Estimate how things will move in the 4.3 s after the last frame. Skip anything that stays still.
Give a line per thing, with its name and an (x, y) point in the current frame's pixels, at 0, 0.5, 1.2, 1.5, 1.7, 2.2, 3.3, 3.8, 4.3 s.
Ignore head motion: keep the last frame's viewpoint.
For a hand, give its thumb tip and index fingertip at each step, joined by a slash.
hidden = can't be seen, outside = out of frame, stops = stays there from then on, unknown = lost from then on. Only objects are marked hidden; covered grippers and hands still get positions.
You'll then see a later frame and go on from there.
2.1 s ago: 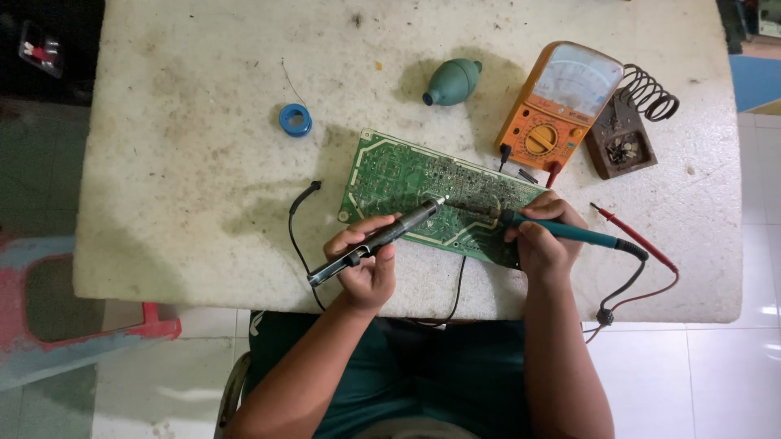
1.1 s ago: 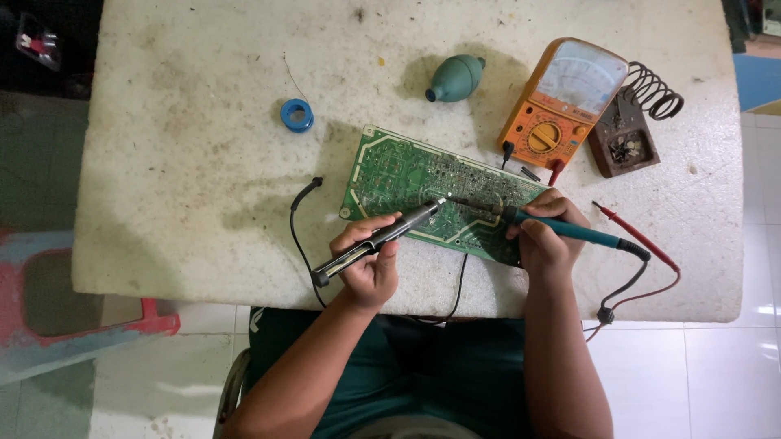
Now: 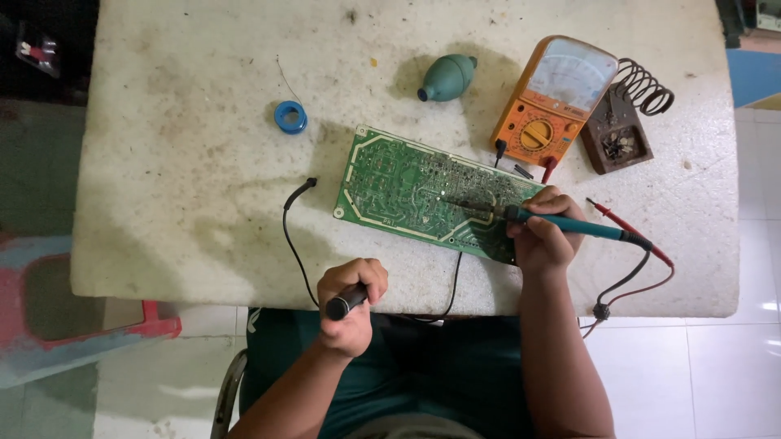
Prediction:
black and grey desoldering pump: (350, 296) (391, 309) (363, 302) (364, 300) (357, 301) (361, 276) (407, 236) (406, 234) (414, 234)
teal-handled soldering iron: (544, 221) (548, 222) (552, 223) (579, 242) (579, 249) (654, 312) (566, 237) stops
left hand: (321, 336)/(371, 305) (392, 321)/(400, 313) (393, 297)/(387, 296) (390, 306)/(377, 286) (379, 305)/(379, 285) (385, 287)/(390, 269) (428, 238)/(405, 232) (415, 244)/(390, 228) (426, 245)/(402, 233)
right hand: (532, 220)/(537, 218) (530, 221)/(532, 216) (534, 223)/(537, 216) (562, 240)/(566, 235) (570, 250)/(570, 241) (624, 297)/(640, 300) (563, 240)/(571, 236) (561, 241)/(569, 240) (555, 239)/(565, 240)

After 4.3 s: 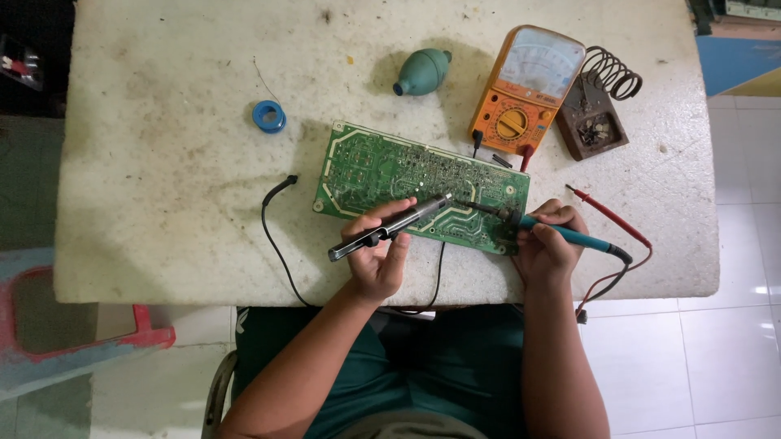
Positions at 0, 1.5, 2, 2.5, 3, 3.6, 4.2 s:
black and grey desoldering pump: (392, 226) (392, 227) (332, 272) (334, 314) (378, 310) (328, 280) (388, 186)
teal-handled soldering iron: (545, 228) (544, 228) (554, 227) (559, 228) (557, 227) (558, 225) (562, 223)
left hand: (404, 235)/(379, 224) (400, 236)/(380, 224) (338, 277)/(318, 264) (313, 344)/(350, 321) (385, 307)/(388, 319) (352, 284)/(345, 271) (399, 188)/(382, 177)
right hand: (535, 226)/(545, 227) (534, 226)/(544, 227) (546, 228)/(552, 225) (552, 229)/(558, 226) (553, 230)/(558, 225) (557, 228)/(560, 221) (565, 227)/(564, 216)

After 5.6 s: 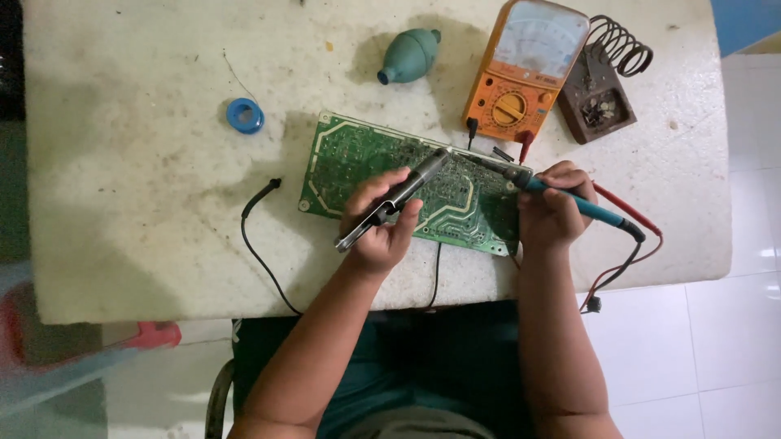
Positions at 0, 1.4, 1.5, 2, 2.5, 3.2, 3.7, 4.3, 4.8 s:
black and grey desoldering pump: (393, 199) (392, 199) (392, 198) (393, 197) (393, 195) (389, 196) (355, 239) (292, 291) (311, 282)
left hand: (419, 203)/(389, 187) (416, 201)/(377, 188) (415, 200)/(376, 187) (415, 197)/(376, 184) (415, 197)/(379, 184) (403, 202)/(368, 190) (360, 238)/(330, 235) (287, 300)/(298, 287) (282, 307)/(338, 288)
right hand: (546, 194)/(552, 189) (532, 193)/(537, 186) (533, 192)/(539, 185) (535, 191)/(540, 187) (533, 193)/(540, 188) (535, 191)/(541, 188) (568, 193)/(571, 189) (570, 189)/(571, 184) (570, 187)/(570, 183)

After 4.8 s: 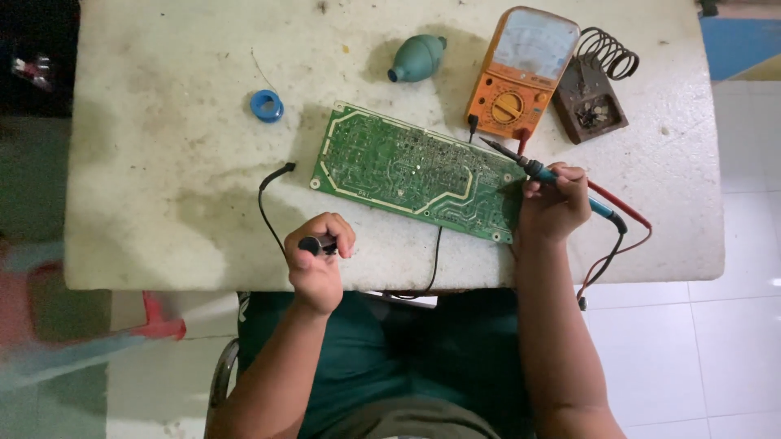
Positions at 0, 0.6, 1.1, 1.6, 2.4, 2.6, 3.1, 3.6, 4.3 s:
black and grey desoldering pump: (320, 245) (341, 240) (336, 245) (290, 227) (359, 209) (365, 205) stops
teal-handled soldering iron: (558, 182) (557, 183) (559, 183) (559, 182) (561, 183) (549, 186) (531, 196) stops
left hand: (294, 259)/(343, 257) (344, 242)/(349, 228) (336, 241)/(335, 231) (309, 225)/(306, 222) (351, 207)/(347, 201) (366, 205)/(359, 198) (368, 198)/(359, 187) (368, 201)/(362, 188) (369, 202)/(365, 191)
right hand: (563, 180)/(562, 177) (561, 184)/(563, 177) (562, 184)/(564, 177) (565, 184)/(566, 178) (560, 183)/(561, 172) (545, 188)/(548, 183) (526, 195)/(529, 191) (516, 195)/(519, 192) (513, 196)/(517, 193)

